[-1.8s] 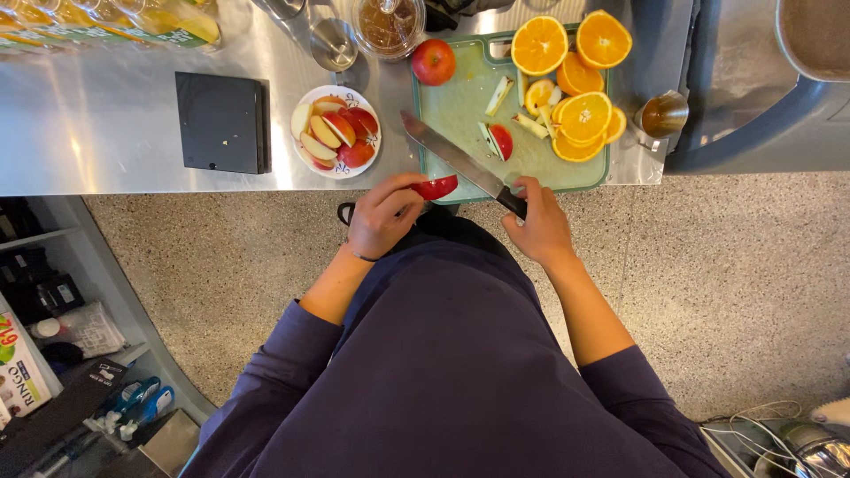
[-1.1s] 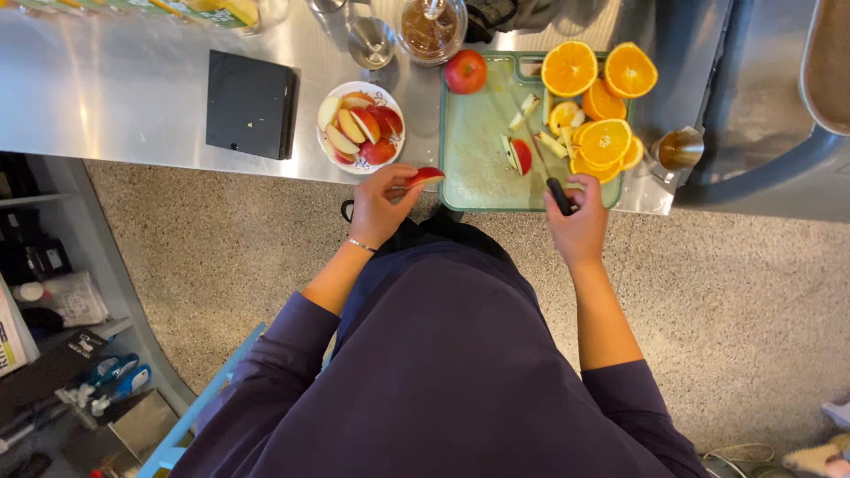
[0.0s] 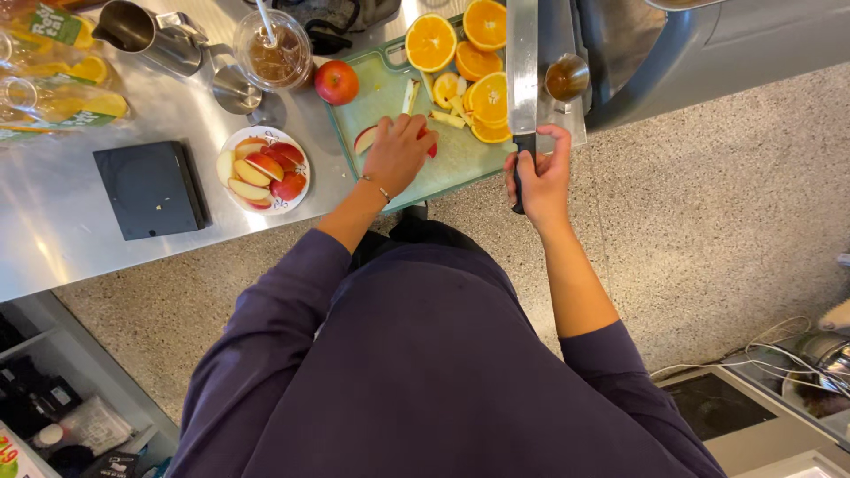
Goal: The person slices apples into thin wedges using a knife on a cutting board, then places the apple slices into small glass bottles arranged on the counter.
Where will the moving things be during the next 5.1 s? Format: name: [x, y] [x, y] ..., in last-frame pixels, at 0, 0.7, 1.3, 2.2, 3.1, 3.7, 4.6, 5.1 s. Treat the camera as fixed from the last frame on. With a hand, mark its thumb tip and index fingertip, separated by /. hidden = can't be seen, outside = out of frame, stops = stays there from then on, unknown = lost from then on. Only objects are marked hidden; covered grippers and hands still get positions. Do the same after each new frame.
large knife with black handle: [523, 90] [504, 75] [469, 161] [414, 150] [404, 152] [420, 181] [442, 215] [447, 202]
thick red apple wedge: [429, 143] [363, 139] [351, 177] [405, 173] [403, 175] [402, 176] [396, 178] [387, 176]
pale apple core strip: [403, 139] [403, 139] [438, 118] [449, 105] stops
left hand: [423, 153]/[434, 136] [356, 138]/[351, 124] [340, 183]/[332, 166] [413, 183]/[402, 155] [415, 184]/[402, 156] [414, 185]/[403, 158] [413, 186]/[399, 160] [398, 188]/[384, 163]
right hand: [519, 151]/[539, 128] [502, 160]/[533, 129] [502, 198]/[506, 180] [445, 217]/[451, 201] [438, 215]/[442, 190] [445, 227]/[449, 214] [473, 260]/[473, 246] [479, 239]/[483, 230]

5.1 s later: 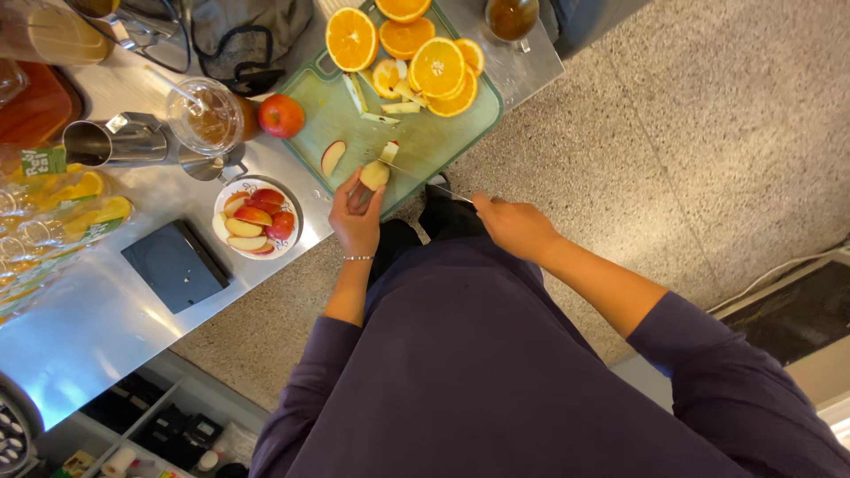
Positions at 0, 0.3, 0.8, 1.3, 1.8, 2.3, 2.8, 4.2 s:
large knife with black handle: [436, 187] [429, 169] [447, 120] [459, 110] [462, 103] [455, 82] [494, 84] [431, 173]
thick red apple wedge: [375, 175] [371, 168] [363, 178] [374, 154] [379, 144] [375, 137] hidden [395, 165]
pale apple core piece: [389, 153] [394, 137] [397, 106] stops
left hand: [382, 188]/[361, 168] [375, 184]/[358, 165] [373, 190]/[354, 163] [376, 164]/[369, 150] [382, 161]/[379, 150] [380, 159]/[377, 151] [402, 106]/[390, 96] [397, 186]/[370, 161]
right hand: [480, 216]/[482, 205] [486, 208]/[491, 195] [488, 177]/[490, 159] [495, 169]/[500, 149] [495, 157]/[499, 139] [489, 139]/[491, 118] [512, 137]/[519, 116] [474, 223]/[476, 204]

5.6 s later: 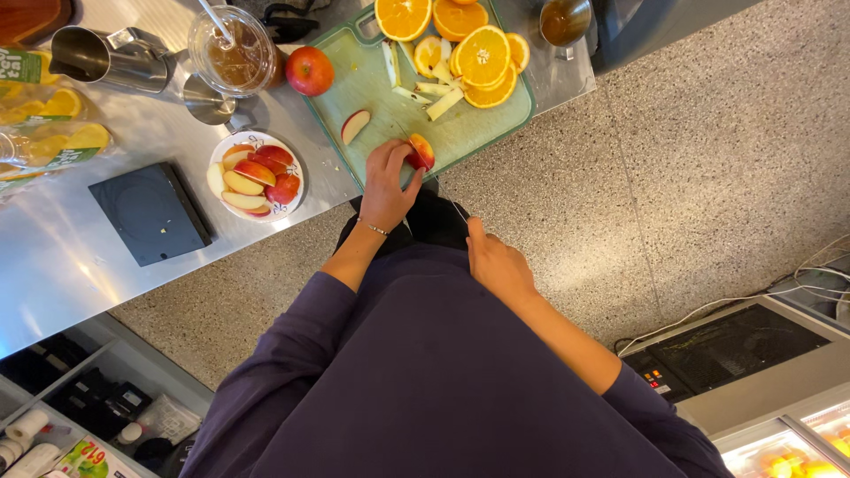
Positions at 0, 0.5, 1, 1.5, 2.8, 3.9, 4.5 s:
large knife with black handle: [449, 199] [441, 188] [470, 150] [420, 99] stops
thick red apple wedge: [418, 151] [419, 154] [418, 159] [416, 158] [174, 230] hidden hidden
red-skinned apple slice: hidden hidden hidden hidden [216, 164] [7, 145] [7, 140]
left hand: [421, 174]/[410, 150] [419, 174]/[411, 152] [428, 180]/[417, 145] [425, 181]/[420, 145] [148, 243]/[174, 217] outside [144, 223]/[132, 205]
right hand: [468, 241]/[476, 232] [464, 236]/[467, 214] [489, 203]/[497, 178] [460, 158]/[459, 129] [215, 179]/[202, 160] outside [239, 182]/[228, 160]

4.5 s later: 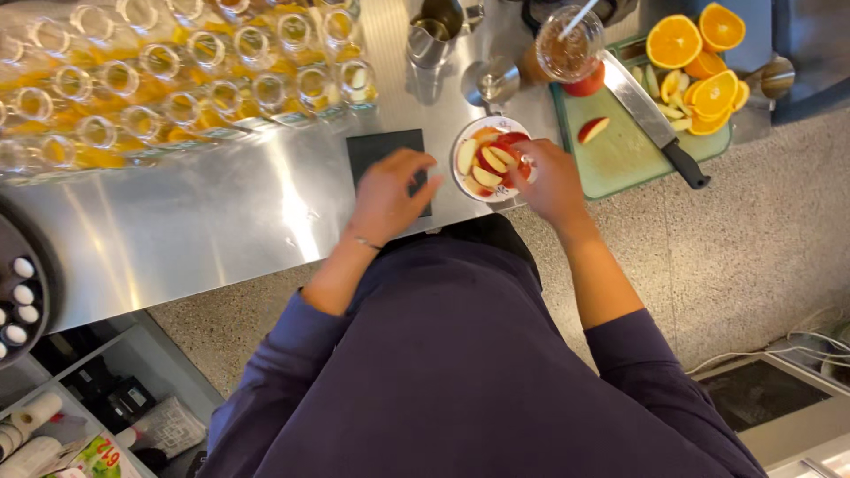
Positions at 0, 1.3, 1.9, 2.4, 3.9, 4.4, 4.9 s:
red-skinned apple slice: [465, 155] [466, 153] [358, 170] [151, 128] [179, 145] hidden hidden
red-skinned apple slice: hidden [521, 180] [495, 164] [295, 84] [278, 117] hidden hidden
left hand: [438, 183]/[432, 164] [470, 159]/[458, 144] [355, 176]/[337, 156] [164, 137]/[131, 118] [198, 153]/[173, 129] [374, 214]/[370, 202] [490, 190]/[472, 169]
right hand: [510, 167]/[514, 145] [518, 196]/[542, 163] [507, 162]/[496, 145] [280, 105]/[273, 77] [252, 134]/[244, 126] [520, 135]/[520, 130] [501, 193]/[532, 160]

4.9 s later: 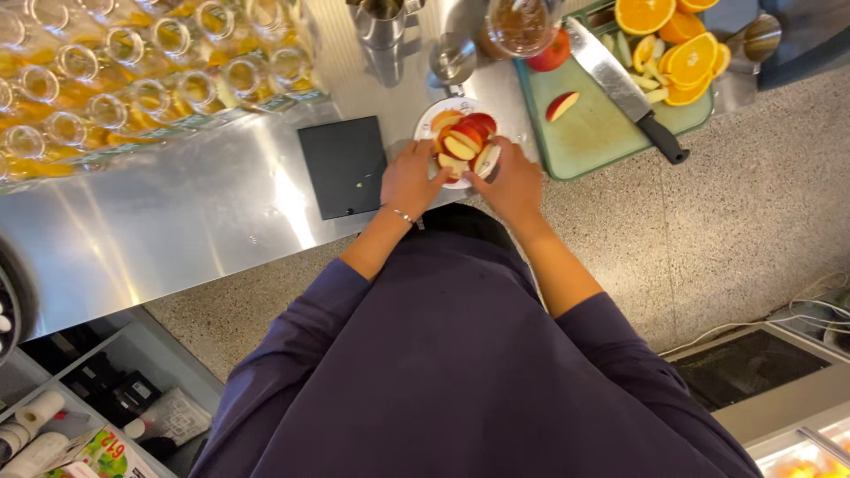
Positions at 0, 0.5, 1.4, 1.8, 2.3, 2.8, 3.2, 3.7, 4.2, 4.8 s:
red-skinned apple slice: [452, 165] [426, 161] [20, 171] [17, 139] [73, 147] [58, 143] stops
red-skinned apple slice: [487, 159] [502, 156] [118, 132] [73, 127] hidden hidden hidden hidden hidden hidden
red-skinned apple slice: hidden hidden hidden hidden hidden [419, 177] [419, 177] [425, 182] [416, 186] [225, 232]
red-skinned apple slice: [460, 146] [460, 146] [460, 146] [460, 146] [460, 146] [460, 146] [460, 146] [431, 146] [458, 146] [253, 219]
left hand: [452, 171]/[434, 150] [421, 168]/[406, 155] outside outside [28, 155]/[5, 140] [264, 250]/[258, 239] [408, 199]/[406, 176] [413, 190]/[417, 182] [419, 201]/[416, 174] [233, 245]/[234, 224]
right hand: [466, 174]/[494, 137] [503, 172]/[491, 142] [126, 143]/[125, 122] [82, 140]/[72, 120] [135, 149]/[123, 132] [465, 191]/[467, 184] [445, 181]/[451, 162] [439, 164]/[441, 149] [458, 160]/[462, 149] [250, 233]/[242, 218]

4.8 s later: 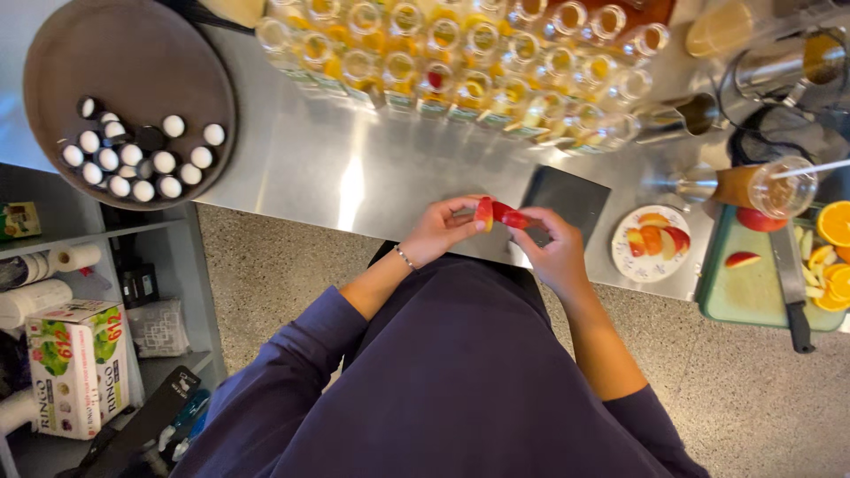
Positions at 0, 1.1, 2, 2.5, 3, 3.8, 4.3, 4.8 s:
red-skinned apple slice: [485, 212] [330, 50] hidden hidden hidden hidden hidden hidden
red-skinned apple slice: [513, 216] [372, 50] [366, 64] hidden hidden hidden hidden hidden
red-skinned apple slice: hidden [631, 242] [631, 242] [631, 242] [631, 242] [638, 255] [601, 230] [556, 233]
red-skinned apple slice: hidden hidden hidden hidden [676, 232] [678, 257] [667, 272] [668, 244]
left hand: [480, 226]/[488, 209] [339, 69]/[332, 37] [379, 80]/[371, 34] [465, 220]/[469, 207] [627, 257]/[642, 241] [635, 262]/[644, 249] [603, 233]/[601, 218] [551, 238]/[552, 217]
right hand: [512, 228]/[518, 213] [376, 65]/[380, 37] [378, 59]/[379, 53] [596, 223]/[597, 219] [672, 260]/[698, 252] [666, 268]/[690, 259] [655, 266]/[670, 255] [638, 241]/[638, 227]

